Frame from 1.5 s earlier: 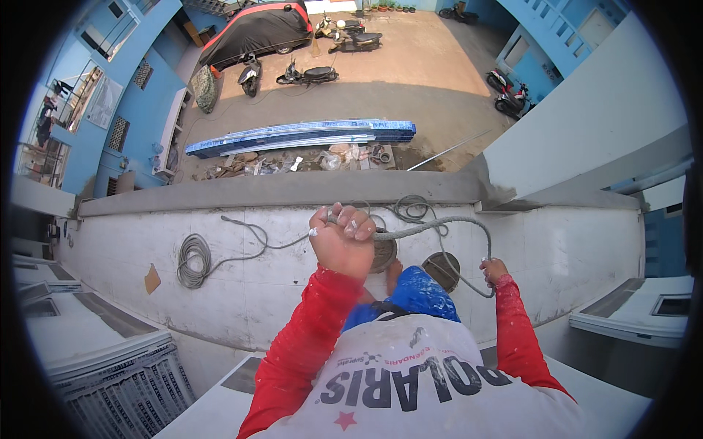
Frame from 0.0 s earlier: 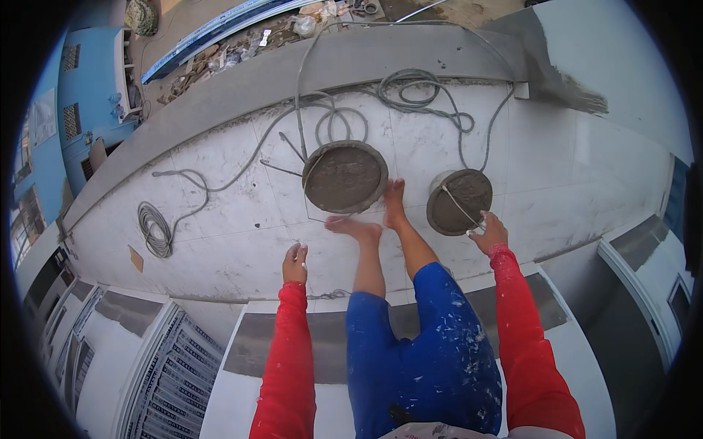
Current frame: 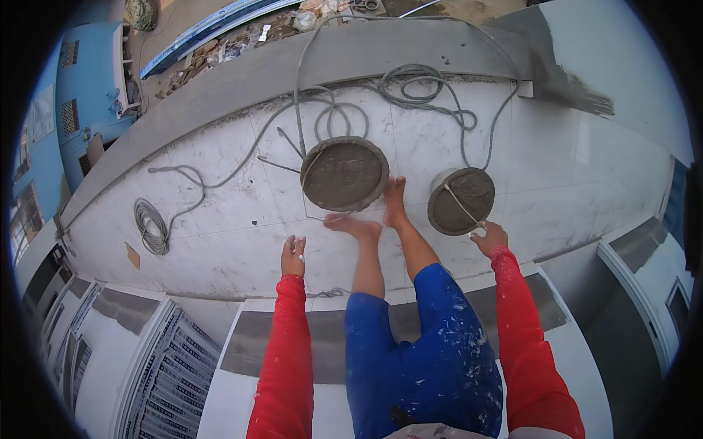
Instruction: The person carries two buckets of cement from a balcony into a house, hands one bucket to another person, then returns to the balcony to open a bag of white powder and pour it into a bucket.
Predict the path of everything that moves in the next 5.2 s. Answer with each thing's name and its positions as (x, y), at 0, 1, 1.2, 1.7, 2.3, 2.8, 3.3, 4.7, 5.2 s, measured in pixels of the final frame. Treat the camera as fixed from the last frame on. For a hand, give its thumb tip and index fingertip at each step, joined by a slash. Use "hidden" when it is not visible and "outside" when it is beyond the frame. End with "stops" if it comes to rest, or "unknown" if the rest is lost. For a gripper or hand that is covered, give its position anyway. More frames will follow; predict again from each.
bucket of wet cement: (344, 175) (262, 326) (259, 343) (289, 341) (216, 322) (149, 290) (111, 294) (93, 278) (92, 288)
bucket of wet cement: (460, 201) (466, 205) (464, 182) (347, 144) (131, 145) (94, 170) (80, 181) (58, 226) (68, 241)
left hand: (304, 236)/(301, 234) (264, 333)/(273, 339) (258, 344)/(265, 342) (297, 360)/(301, 350) (234, 342)/(228, 330) (169, 314)/(162, 305) (114, 302)/(119, 298) (92, 282)/(96, 282) (93, 296)/(95, 294)
right hand: (479, 227)/(484, 224) (479, 204)/(483, 214) (485, 172)/(484, 180) (354, 126)/(369, 138) (101, 132)/(118, 126) (72, 163)/(84, 161) (66, 175)/(73, 178) (51, 227)/(54, 227) (62, 239)/(65, 240)

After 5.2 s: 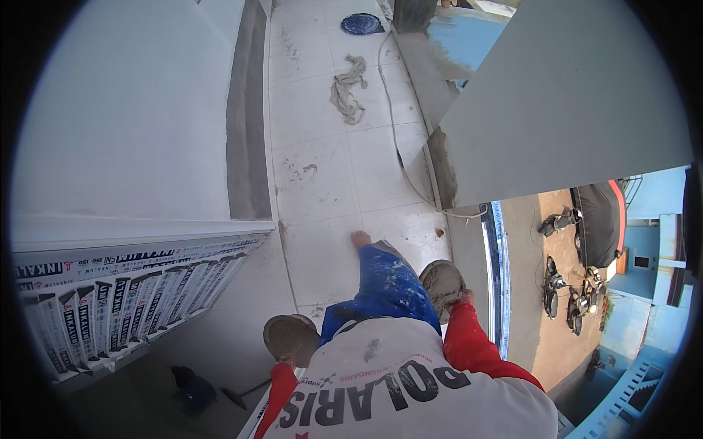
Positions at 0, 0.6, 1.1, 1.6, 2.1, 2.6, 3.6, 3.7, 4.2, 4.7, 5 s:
bucket of wet cement: (291, 338) (263, 191) (252, 95) (263, 27) outside outside outside outside outside outside outside
bucket of wet cement: (443, 288) (403, 126) (382, 52) (363, 2) outside outside outside outside outside outside outside
left hand: (280, 360)/(280, 353) (269, 203)/(267, 210) (243, 99)/(248, 102) (243, 31)/(248, 30) outside outside outside outside outside outside outside
right hand: (468, 288)/(458, 294) (433, 119)/(431, 126) (405, 43)/(401, 51) outside outside outside outside outside outside outside outside

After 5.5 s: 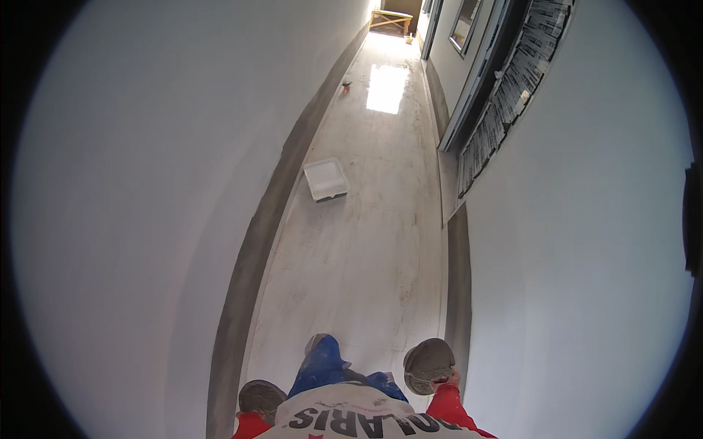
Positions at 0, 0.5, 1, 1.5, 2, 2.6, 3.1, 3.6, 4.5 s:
bucket of wet cement: (261, 399) (295, 287) (330, 162) (350, 100) (361, 69) (368, 52) (371, 33) (372, 25) (376, 20)
bucket of wet cement: (429, 364) (440, 260) (439, 182) (432, 124) (422, 86) (416, 59) (411, 46) (406, 36) (404, 30)
left hand: (238, 402)/(250, 402) (262, 312)/(274, 310) (296, 173)/(305, 174) (330, 105)/(336, 105) (343, 71)/(348, 70) (352, 52)/(357, 51) (361, 34)/(365, 34) (362, 25)/(365, 25) (369, 20)/(370, 20)
right hand: (456, 370)/(448, 376) (464, 259)/(458, 264) (457, 185)/(454, 186) (448, 126)/(444, 123) (434, 86)/(431, 84) (423, 58)/(421, 57) (419, 45)/(418, 44) (412, 35)/(411, 34) (409, 29)/(408, 28)

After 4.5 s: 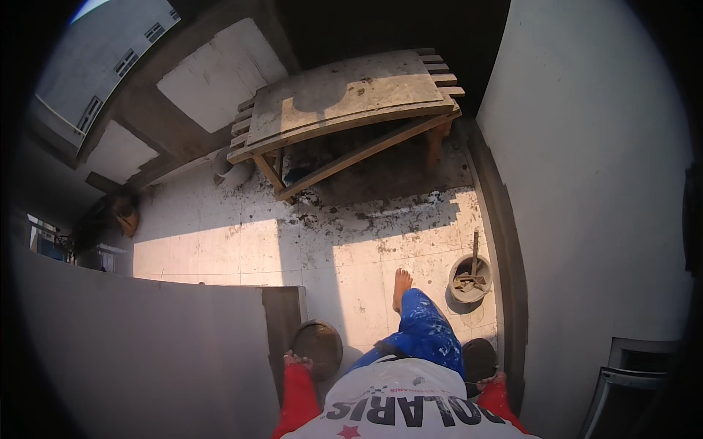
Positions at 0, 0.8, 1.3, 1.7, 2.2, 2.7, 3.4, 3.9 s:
bucket of wet cement: (316, 349) (311, 53) (313, 51) (315, 34) stops
bucket of wet cement: (478, 361) (423, 66) (388, 29) (388, 34) (388, 37) (393, 70) (401, 48) outside
left hand: (284, 351)/(291, 359) (280, 57)/(283, 61) (291, 51)/(287, 57) (350, 81)/(350, 85) (358, 100)/(367, 106) (372, 96)/(380, 102) (377, 87)/(392, 89) outside/(425, 2)
right hand: (498, 371)/(496, 376) (472, 68)/(472, 72) (398, 32)/(402, 32) (392, 33)/(394, 37) (385, 33)/(380, 35) (397, 33)/(402, 37) (397, 15)/(402, 21) outside

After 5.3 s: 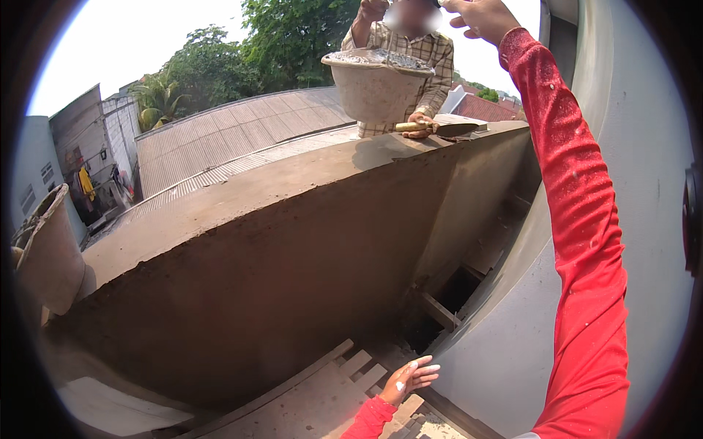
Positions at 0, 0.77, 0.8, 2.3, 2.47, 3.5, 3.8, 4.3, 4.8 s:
left hand: (414, 362)/(429, 360) outside outside unknown
right hand: (450, 10)/(444, 11) outside outside unknown

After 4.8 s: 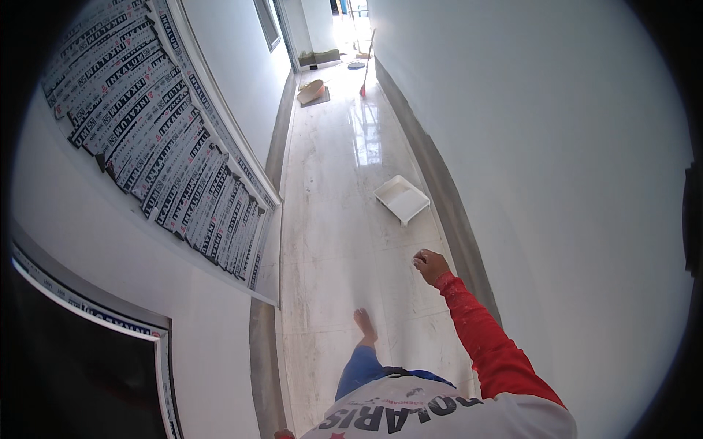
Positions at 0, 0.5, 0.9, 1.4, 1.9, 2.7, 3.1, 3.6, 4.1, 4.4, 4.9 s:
left hand: (295, 424)/(296, 432) (312, 189)/(311, 195) (305, 198)/(300, 205) (303, 141)/(300, 147) (287, 93)/(287, 93) (314, 56)/(315, 56) (316, 71)/(315, 73) (310, 60)/(310, 62) (313, 58)/(312, 62) stops
right hand: (414, 260)/(417, 260) (436, 293)/(439, 298) (370, 149)/(373, 151) (370, 131)/(374, 136) (363, 89)/(365, 91) (372, 76)/(373, 78) (348, 41)/(349, 43) (343, 51)/(345, 52) (322, 56)/(323, 57) (314, 63)/(314, 64) (316, 69)/(317, 69)

